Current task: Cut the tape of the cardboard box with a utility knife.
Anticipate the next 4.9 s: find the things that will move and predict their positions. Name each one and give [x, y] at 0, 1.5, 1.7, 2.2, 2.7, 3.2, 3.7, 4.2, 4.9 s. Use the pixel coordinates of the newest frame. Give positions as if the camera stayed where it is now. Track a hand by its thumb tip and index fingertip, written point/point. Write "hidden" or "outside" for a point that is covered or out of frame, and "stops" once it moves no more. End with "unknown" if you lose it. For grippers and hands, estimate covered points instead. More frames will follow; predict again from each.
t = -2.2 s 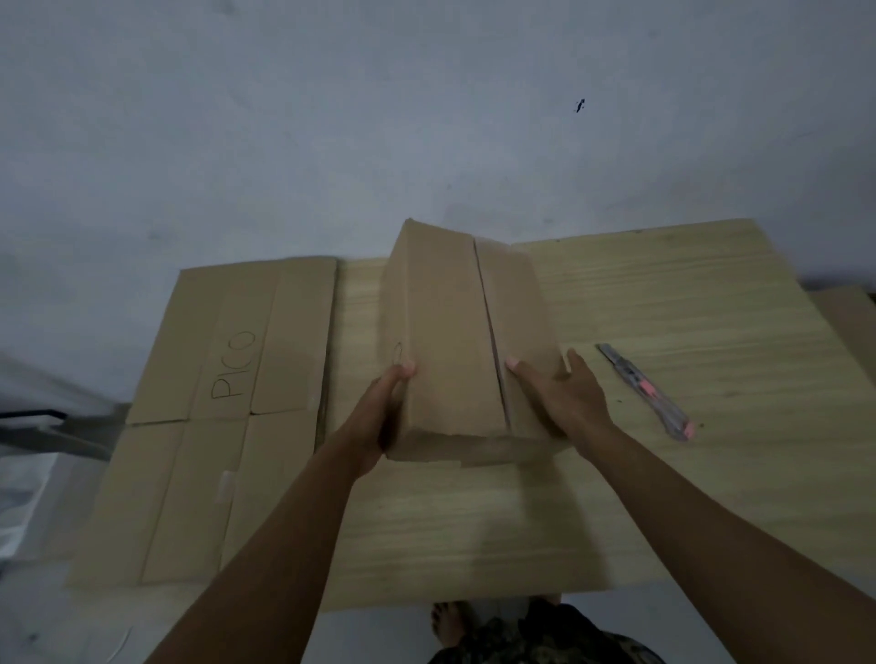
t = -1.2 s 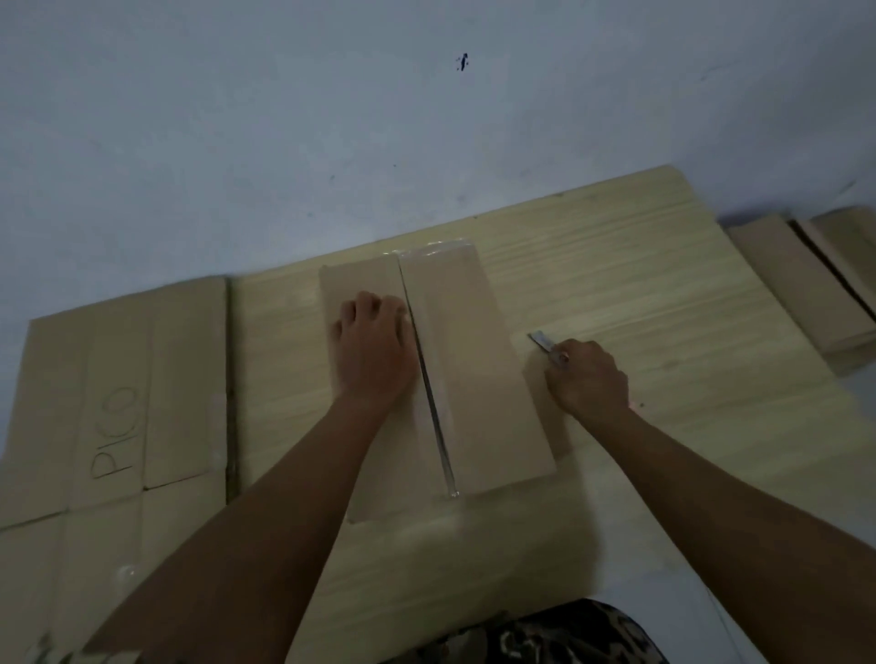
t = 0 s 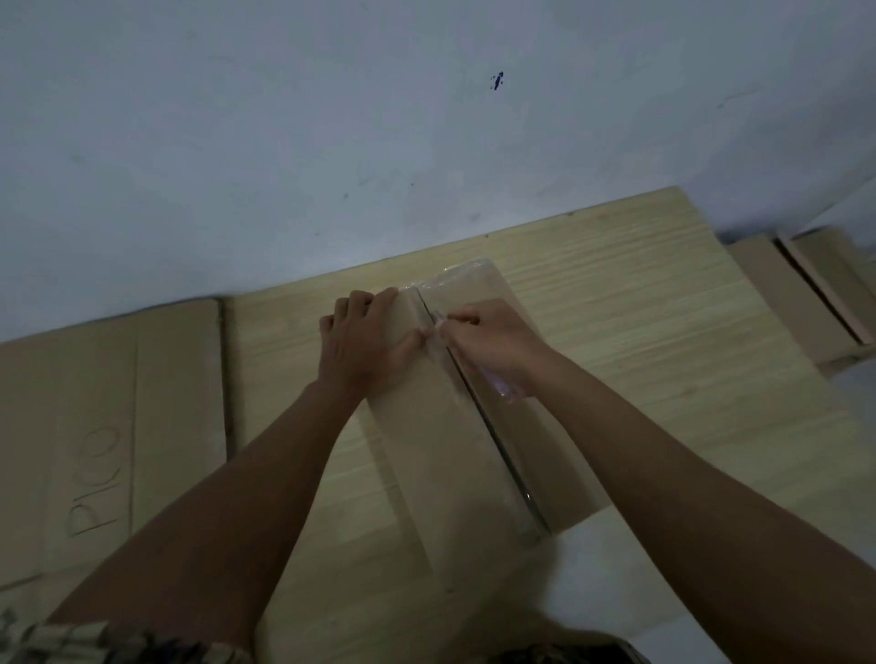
taped brown cardboard box: [465, 404] [472, 417] [471, 417] [477, 417] [478, 417] [475, 417] [474, 417] [480, 418] [484, 420]
clear and pink utility knife: [478, 359] [441, 335] [439, 336] [447, 348] [455, 355] [472, 380] [478, 381] [507, 416] [550, 489]
left hand: [423, 330]/[391, 293] [411, 321]/[403, 296] [411, 320]/[403, 296] [405, 319]/[402, 300] [406, 323]/[400, 304] [405, 324]/[401, 306] [421, 356]/[408, 334] [430, 370]/[410, 338] [456, 421]/[433, 388]
right hand: [439, 316]/[442, 340] [433, 328]/[437, 325] [430, 334]/[431, 327] [433, 335]/[431, 320] [445, 348]/[448, 338] [460, 375]/[461, 363] [475, 394]/[470, 367] [495, 399]/[498, 399] [536, 468]/[535, 469]

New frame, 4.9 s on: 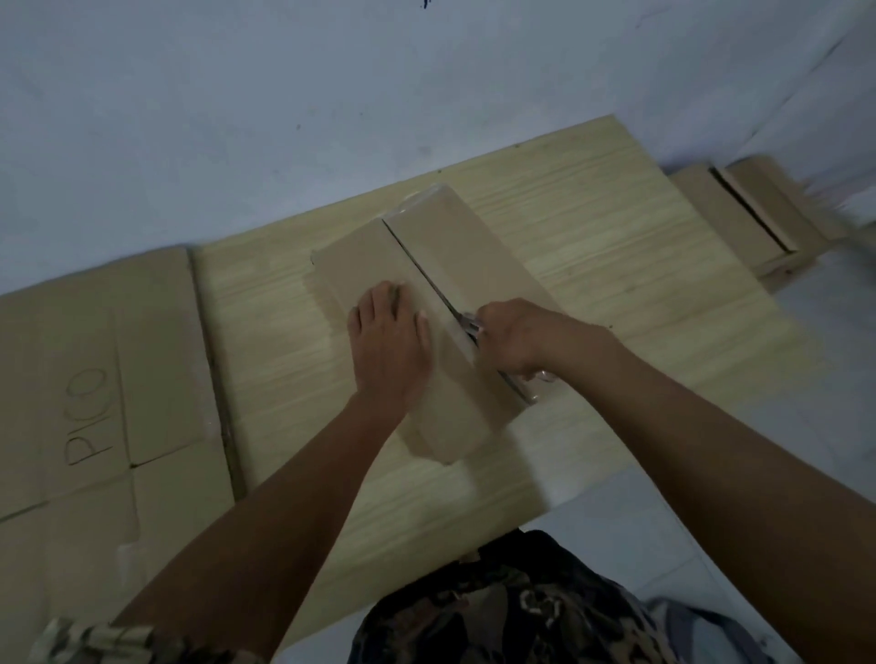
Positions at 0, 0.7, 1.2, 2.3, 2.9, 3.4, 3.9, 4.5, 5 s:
taped brown cardboard box: [445, 315] [458, 304] [455, 288] [458, 291] [468, 295] [469, 297] [468, 293] [471, 293] [479, 295]
clear and pink utility knife: [500, 345] [552, 379] [557, 386] [561, 420] [605, 449] [610, 439] [607, 435] [606, 435] [582, 447]
left hand: [419, 315]/[397, 294] [470, 346]/[430, 317] [475, 344]/[433, 311] [472, 341]/[436, 305] [501, 400]/[453, 323] [501, 399]/[460, 323] [500, 391]/[462, 328] [502, 391]/[467, 329] [499, 394]/[472, 331]
right hand: [489, 337]/[489, 340] [541, 363]/[546, 376] [553, 378]/[547, 380] [553, 410]/[541, 401] [607, 430]/[586, 435] [610, 422]/[590, 422] [606, 422]/[587, 430] [607, 420]/[594, 430] [583, 451]/[570, 415]

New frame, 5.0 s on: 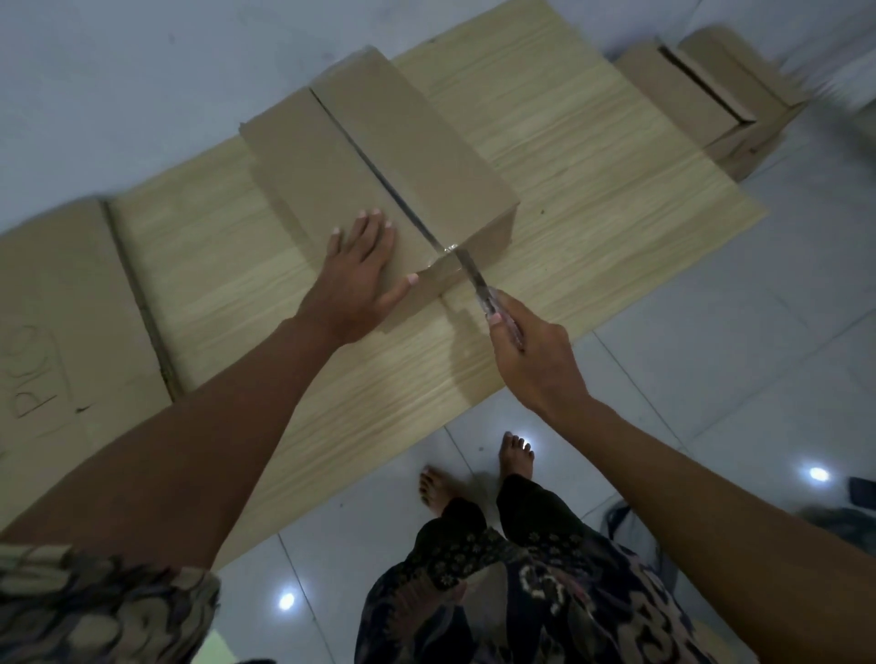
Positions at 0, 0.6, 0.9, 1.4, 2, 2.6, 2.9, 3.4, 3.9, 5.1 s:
taped brown cardboard box: [376, 178] [377, 177] [378, 177] [378, 175] [379, 172] [375, 166] [375, 163] [377, 155] [378, 150] [367, 142]
clear and pink utility knife: [498, 315] [489, 325] [488, 327] [490, 320] [493, 309] [486, 292] [484, 283] [484, 272] [481, 267] [489, 255]
left hand: [411, 277]/[385, 225] [410, 272]/[389, 218] [414, 272]/[391, 220] [417, 270]/[394, 221] [411, 262]/[396, 219] [416, 260]/[396, 216] [422, 265]/[396, 218] [418, 261]/[394, 210] [414, 259]/[391, 206] [408, 247]/[383, 200]
right hand: [498, 317]/[484, 287] [475, 330]/[496, 343] [473, 334]/[492, 347] [472, 325]/[487, 337] [485, 291]/[493, 325] [475, 270]/[481, 302] [467, 259]/[478, 295] [472, 251]/[479, 283] [465, 243]/[476, 279] [474, 232]/[488, 272]

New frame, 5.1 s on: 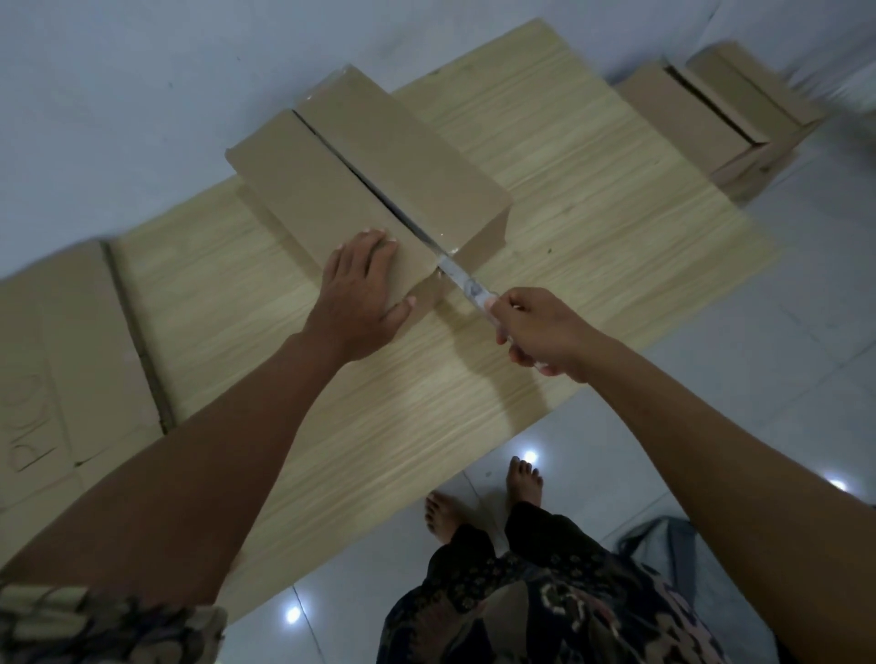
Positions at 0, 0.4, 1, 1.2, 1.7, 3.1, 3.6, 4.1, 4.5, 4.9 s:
clear and pink utility knife: [495, 309] [545, 310] [537, 293] [534, 290] [528, 289] [511, 302] [505, 290] [502, 277] stops
left hand: [411, 298]/[386, 247] [454, 255]/[408, 235] [453, 249]/[421, 228] [451, 247]/[420, 227] [450, 246]/[419, 224] [422, 242]/[379, 202] [416, 231]/[392, 182] [413, 220]/[391, 207] [412, 203]/[374, 218] [424, 199]/[417, 223]
right hand: [480, 288]/[494, 326] [528, 312]/[530, 329] [530, 271]/[508, 277] [530, 268]/[507, 274] [527, 269]/[502, 273] [507, 280]/[482, 290] [508, 283]/[492, 268] [493, 274]/[499, 293] stops

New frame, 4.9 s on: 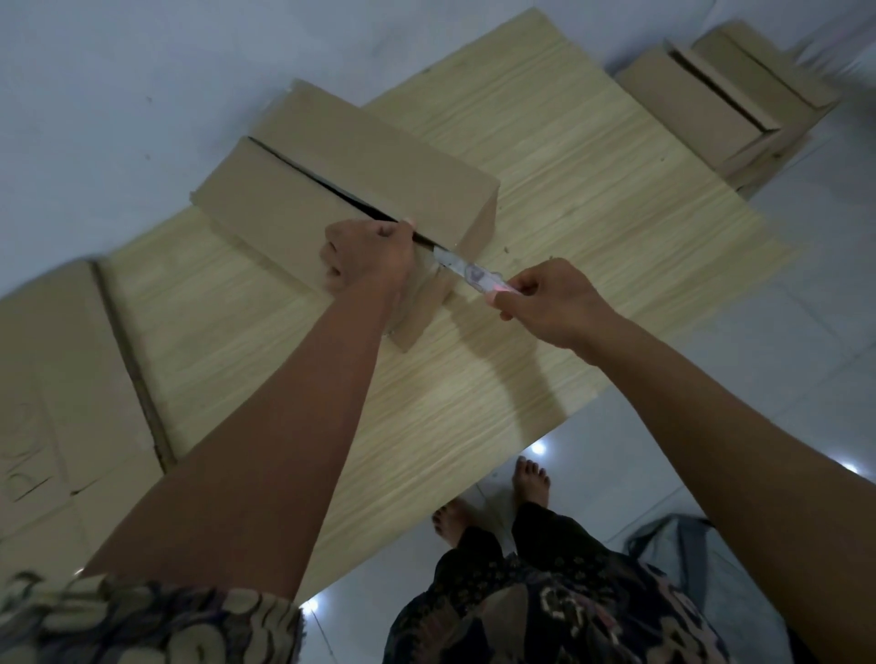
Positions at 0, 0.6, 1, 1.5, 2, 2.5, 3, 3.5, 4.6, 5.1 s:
taped brown cardboard box: [350, 203] [362, 195] [365, 195] [374, 194] [383, 190] [384, 191] [373, 188] [356, 181] [413, 274] [385, 247]
clear and pink utility knife: [498, 288] [515, 270] [527, 258] [530, 250] [536, 258] [562, 210] [555, 226] [470, 152] [544, 142] [530, 145]
left hand: [417, 211]/[410, 237] [432, 205]/[397, 227] [444, 191]/[399, 228] [455, 200]/[439, 222] [477, 195]/[455, 232] [473, 193]/[445, 232] [395, 200]/[384, 207] [337, 168]/[255, 174] [461, 130]/[394, 148] [465, 168]/[427, 137]
right hand: [485, 288]/[498, 311] [504, 265]/[516, 295] [515, 260]/[524, 276] [514, 243]/[531, 269] [524, 252]/[537, 278] [538, 198]/[555, 228] [541, 244]/[561, 257] [445, 147]/[453, 154] [540, 131]/[546, 154] [523, 133]/[506, 141]

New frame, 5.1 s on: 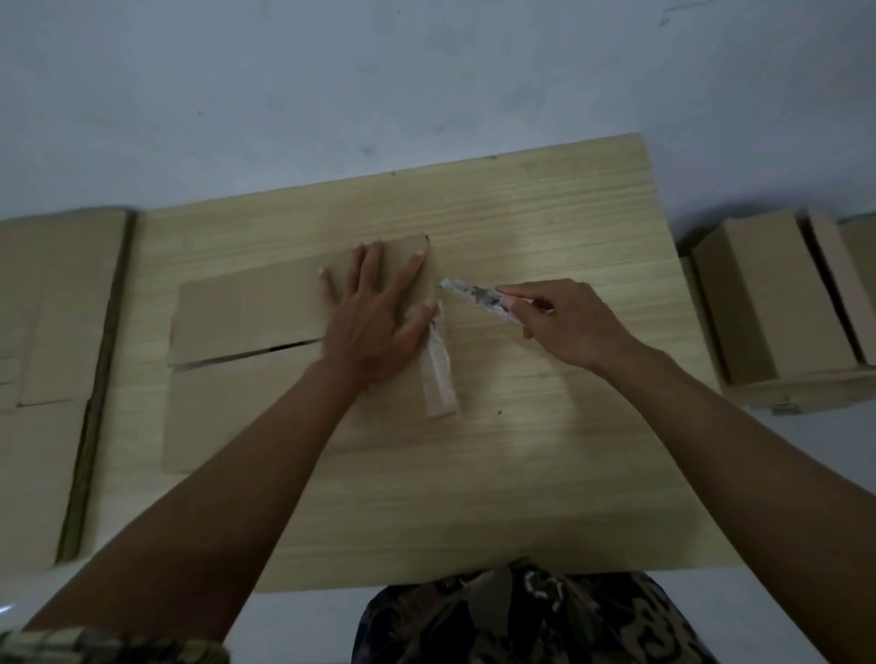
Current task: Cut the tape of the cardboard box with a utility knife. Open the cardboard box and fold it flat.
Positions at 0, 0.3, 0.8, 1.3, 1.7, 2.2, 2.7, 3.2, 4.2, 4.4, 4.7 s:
taped brown cardboard box: [312, 346] [312, 345] [311, 346] [310, 343] [295, 334] [296, 328] [296, 326] [293, 328] [283, 347] [274, 353] [281, 347]
clear and pink utility knife: [511, 307] [509, 301] [502, 299] [499, 307] [496, 326] [486, 331] [480, 359] [492, 393] [479, 370] [488, 391] [488, 391]
left hand: [429, 303]/[417, 250] [431, 304]/[411, 248] [406, 291]/[403, 248] [407, 292]/[404, 248] [401, 294]/[405, 250] [406, 298]/[412, 259] [406, 297]/[413, 257] [406, 297]/[410, 254] [384, 373]/[360, 343] [369, 335]/[357, 339] [297, 319]/[328, 297]
right hand: [504, 296]/[494, 288] [505, 291]/[493, 284] [499, 287]/[487, 280] [497, 295]/[485, 286] [484, 316]/[469, 317] [470, 324]/[453, 315] [465, 354]/[450, 343] [475, 388]/[460, 378] [472, 345]/[473, 334] [404, 361]/[415, 333] [386, 397]/[392, 341]

